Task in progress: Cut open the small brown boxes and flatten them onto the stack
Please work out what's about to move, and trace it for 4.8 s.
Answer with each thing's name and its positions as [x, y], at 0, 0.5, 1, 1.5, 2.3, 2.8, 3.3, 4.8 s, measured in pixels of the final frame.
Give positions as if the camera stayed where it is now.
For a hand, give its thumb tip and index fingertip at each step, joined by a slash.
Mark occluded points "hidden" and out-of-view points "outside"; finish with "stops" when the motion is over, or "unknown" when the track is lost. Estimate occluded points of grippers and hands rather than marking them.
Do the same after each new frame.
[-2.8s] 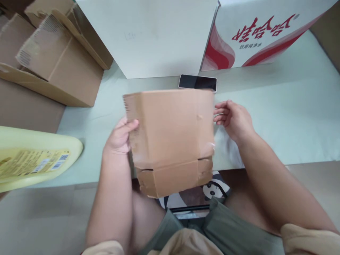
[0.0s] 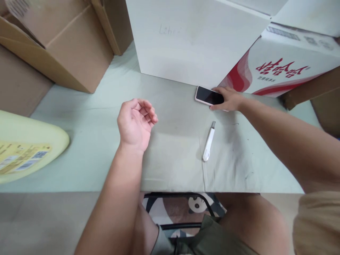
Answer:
small brown cardboard box: [61, 46] [61, 46] [61, 46] [61, 46] [61, 46] [65, 41] [179, 130] [183, 142]
left hand: [134, 98]/[145, 107] [133, 92]/[143, 106] [132, 94]/[144, 106] [130, 91]/[140, 105] [27, 96]/[55, 124] [34, 103]/[52, 124] [54, 105]/[83, 91] unknown
right hand: [209, 109]/[211, 91] [213, 111]/[217, 94] [209, 109]/[210, 94] [212, 111]/[215, 92] [118, 88]/[101, 72] [56, 68]/[38, 63] [232, 165]/[225, 168] [214, 189]/[213, 165]

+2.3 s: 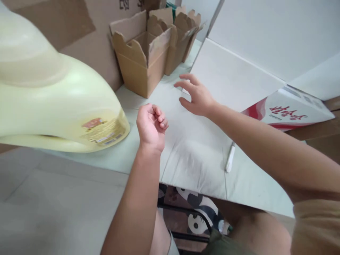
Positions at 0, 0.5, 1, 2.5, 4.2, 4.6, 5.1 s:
small brown cardboard box: [141, 60] [145, 60] [217, 138] [215, 148] [206, 110] [222, 138] [206, 146]
left hand: [149, 95]/[155, 115] [145, 99]/[151, 115] [174, 105]/[176, 99] unknown
right hand: [181, 100]/[172, 87] [150, 79]/[140, 74] [272, 164]/[265, 168] [251, 184]/[253, 166] [235, 176]/[246, 152] [273, 176]/[268, 156] [252, 180]/[247, 166]

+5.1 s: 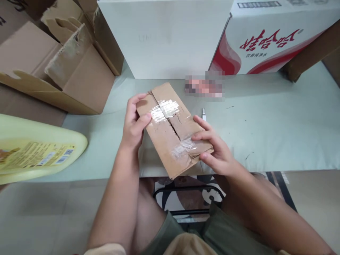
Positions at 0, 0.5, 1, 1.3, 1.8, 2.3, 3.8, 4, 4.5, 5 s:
small brown cardboard box: [173, 130] [172, 130] [174, 129] [175, 128] [176, 129] [176, 129] [172, 129] [165, 128] [170, 120] [176, 112]
white utility knife: [204, 117] [204, 117] [234, 106] [241, 156] [239, 181] [230, 182] [214, 123] [199, 121] hidden hidden
left hand: [150, 117]/[144, 97] [150, 114]/[143, 104] [149, 112]/[145, 105] [149, 113]/[145, 106] [149, 113]/[145, 106] [149, 113]/[145, 107] [142, 111]/[138, 103] [133, 108]/[130, 101] [139, 105]/[134, 106] [134, 109]/[141, 120]
right hand: [196, 157]/[190, 142] [201, 133]/[201, 123] [223, 126]/[224, 110] [283, 155]/[262, 170] [235, 182]/[234, 195] [218, 172]/[217, 191] [207, 129]/[206, 122] [198, 138]/[196, 129] [204, 140]/[195, 117] [201, 138]/[215, 106]

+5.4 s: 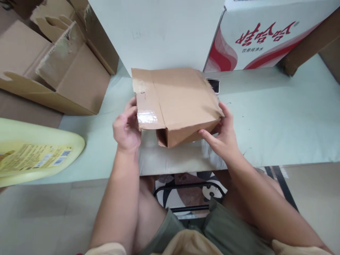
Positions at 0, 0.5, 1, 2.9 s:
small brown cardboard box: [178, 106] [181, 101] [180, 100] [167, 116]
left hand: [126, 113]/[144, 116] [156, 119]/[160, 108] [145, 107]/[145, 104] [105, 97]/[123, 96]
right hand: [197, 130]/[216, 100] [196, 130]/[216, 101] [205, 124]/[225, 98] [240, 107]/[232, 113]

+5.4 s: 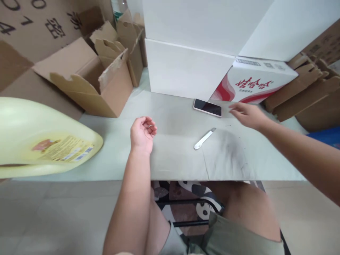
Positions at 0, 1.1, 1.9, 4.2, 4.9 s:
small brown cardboard box: [93, 81] [191, 130] [187, 137] [175, 132] [168, 137]
left hand: [145, 117]/[148, 119] [121, 111]/[141, 106] [173, 115]/[171, 106] unknown
right hand: [230, 114]/[229, 110] [225, 138]/[229, 120] [219, 144]/[213, 138] [207, 162]/[195, 148] [207, 145]/[203, 137]

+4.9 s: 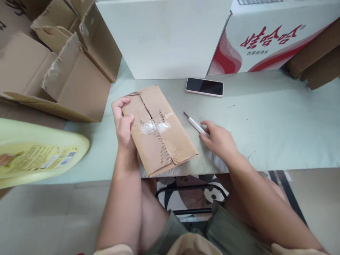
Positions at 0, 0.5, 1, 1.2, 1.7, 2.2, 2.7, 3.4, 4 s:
small brown cardboard box: [158, 130] [165, 129] [177, 130] [178, 129] [177, 129] [178, 129] [172, 129] [174, 112] [177, 114]
white utility knife: [198, 127] [218, 101] [236, 144] [229, 143] [233, 142] [230, 149] [258, 122] hidden hidden
left hand: [135, 117]/[127, 103] [138, 117]/[135, 104] [149, 119]/[146, 105] [149, 120]/[147, 105] [150, 119]/[147, 106] [151, 120]/[148, 105] [140, 115]/[138, 104] [134, 106]/[144, 114] [134, 108]/[144, 112]
right hand: [203, 134]/[200, 125] [222, 111]/[216, 108] [218, 141]/[212, 134] [208, 138]/[204, 138] [221, 133]/[208, 141] [210, 136]/[204, 148] [263, 127]/[246, 120] [199, 134]/[196, 114] [194, 145]/[187, 133]

